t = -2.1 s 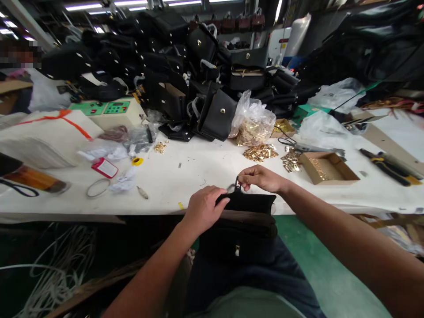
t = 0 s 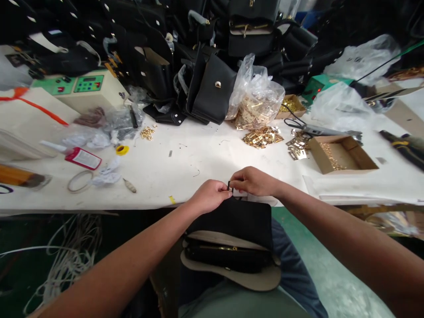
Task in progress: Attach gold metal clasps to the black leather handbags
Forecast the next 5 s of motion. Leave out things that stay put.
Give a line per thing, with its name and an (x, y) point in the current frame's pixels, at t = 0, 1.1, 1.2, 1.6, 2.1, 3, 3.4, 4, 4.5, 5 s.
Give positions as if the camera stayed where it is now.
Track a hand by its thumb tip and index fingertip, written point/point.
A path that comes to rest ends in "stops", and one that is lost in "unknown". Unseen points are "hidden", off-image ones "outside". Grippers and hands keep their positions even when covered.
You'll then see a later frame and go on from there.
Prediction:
black leather handbag with beige lining: (231, 238) (231, 230) (230, 230) (231, 230) (231, 230) (230, 228) (227, 220) (230, 221) (226, 223) (228, 224)
left hand: (232, 192)/(225, 200) (229, 185)/(231, 183) (228, 186)/(231, 183) (229, 185)/(231, 183) (230, 186)/(231, 186) (228, 185)/(231, 182) stops
right hand: (231, 185)/(235, 191) (231, 177)/(231, 183) (231, 177)/(231, 183) (231, 177)/(229, 181) (233, 176)/(230, 178) (234, 189)/(231, 190) (231, 187)/(233, 190) (263, 164)/(261, 163) (294, 156)/(293, 159) (296, 151)/(293, 157)

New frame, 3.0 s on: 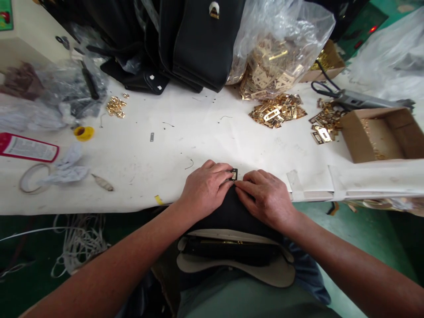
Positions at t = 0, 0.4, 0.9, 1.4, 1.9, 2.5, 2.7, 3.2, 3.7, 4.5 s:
black leather handbag with beige lining: (235, 238) (232, 227) (235, 226) (230, 228) (232, 230) (237, 232) stops
gold metal clasp plate: hidden hidden hidden hidden (330, 135) (290, 148) (282, 158) (273, 163) (240, 173) (234, 175)
left hand: (231, 180)/(235, 176) (229, 177)/(236, 174) (231, 177)/(237, 176) (230, 178)/(236, 174) (231, 178)/(236, 174) (233, 179)/(239, 175) (233, 179)/(239, 175) (233, 180)/(239, 176) (232, 181)/(238, 172) (232, 182)/(235, 164)
right hand: (240, 188)/(236, 186) (237, 184)/(238, 186) (283, 154)/(278, 150) (320, 139)/(317, 142) (331, 134)/(321, 142) (302, 152)/(286, 162) (292, 157)/(280, 157) (289, 156)/(285, 147) (242, 167)/(243, 162) (237, 168)/(233, 169)

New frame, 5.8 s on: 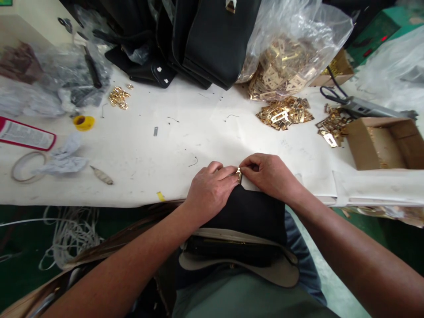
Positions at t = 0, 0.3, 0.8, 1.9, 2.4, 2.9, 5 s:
black leather handbag with beige lining: (238, 234) (240, 233) (245, 216) (249, 212) (239, 226) (238, 229) (236, 235)
gray corded electric screwdriver: (374, 109) (374, 109) (374, 109) (374, 109) (374, 109) (374, 109) outside
right hand: (245, 169)/(240, 172) (244, 168)/(239, 171) (241, 166)/(236, 161) (370, 120)/(375, 122) (371, 137)/(367, 142) (310, 151)/(302, 155) outside

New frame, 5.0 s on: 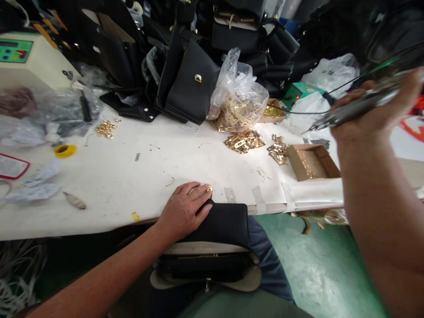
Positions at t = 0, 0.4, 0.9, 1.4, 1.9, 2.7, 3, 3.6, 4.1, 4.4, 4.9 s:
gray corded electric screwdriver: (358, 107) (309, 141) (288, 150) (269, 151) (268, 151) (249, 163) (244, 165) stops
right hand: (412, 83)/(353, 89) (326, 110)/(299, 122) (274, 137)/(272, 147) (253, 140)/(256, 151) (251, 141)/(254, 149) (229, 157)/(233, 166) (223, 159)/(228, 169) stops

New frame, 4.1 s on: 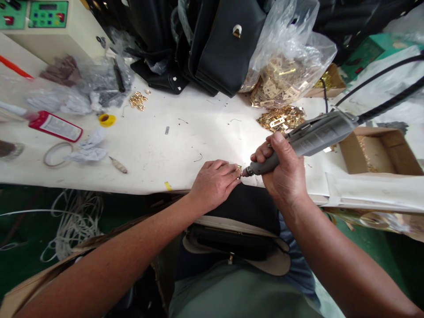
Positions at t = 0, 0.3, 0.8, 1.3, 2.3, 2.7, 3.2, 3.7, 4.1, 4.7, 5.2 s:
gray corded electric screwdriver: (302, 141) (303, 142) (302, 143) (302, 143) (309, 133) (291, 134) (283, 135) (265, 131) (262, 134) (264, 135) (311, 94)
left hand: (240, 181)/(242, 173) (240, 181)/(243, 173) (240, 181)/(242, 174) (240, 181)/(242, 174) (241, 182)/(242, 173) (241, 182)/(241, 173) (241, 182)/(241, 174) (241, 183)/(240, 174) (241, 183)/(240, 175) (241, 183)/(240, 174) (231, 177)/(240, 176)
right hand: (276, 132)/(274, 145) (278, 132)/(276, 145) (276, 133)/(273, 146) (276, 134)/(274, 147) (276, 123)/(277, 137) (253, 131)/(257, 142) (246, 134)/(252, 146) (228, 140)/(237, 147) (227, 145)/(236, 152) (228, 144)/(241, 152) (263, 109)/(264, 120)

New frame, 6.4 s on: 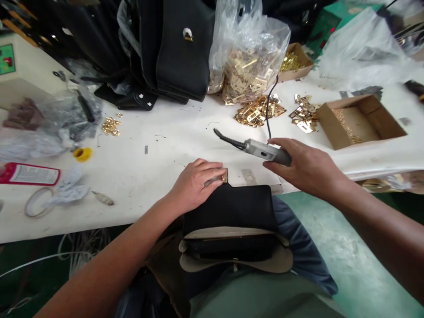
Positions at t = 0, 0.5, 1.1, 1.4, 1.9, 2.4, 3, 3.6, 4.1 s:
black leather handbag with beige lining: (235, 228) (235, 230) (236, 240) (236, 244) (233, 237) stops
left hand: (222, 181)/(228, 174) (223, 192)/(221, 176) (221, 197)/(222, 185) (218, 195)/(224, 190) (221, 188)/(221, 185) (220, 191)/(224, 187) (220, 197)/(229, 179) (220, 197)/(231, 183) (223, 177)/(227, 176)
right hand: (266, 162)/(268, 144) (249, 175)/(247, 166) (229, 188)/(229, 192) (227, 190)/(230, 196) (225, 184)/(229, 191) (224, 183)/(226, 191) (220, 185)/(228, 186) (219, 185)/(227, 187) (220, 186)/(228, 189)

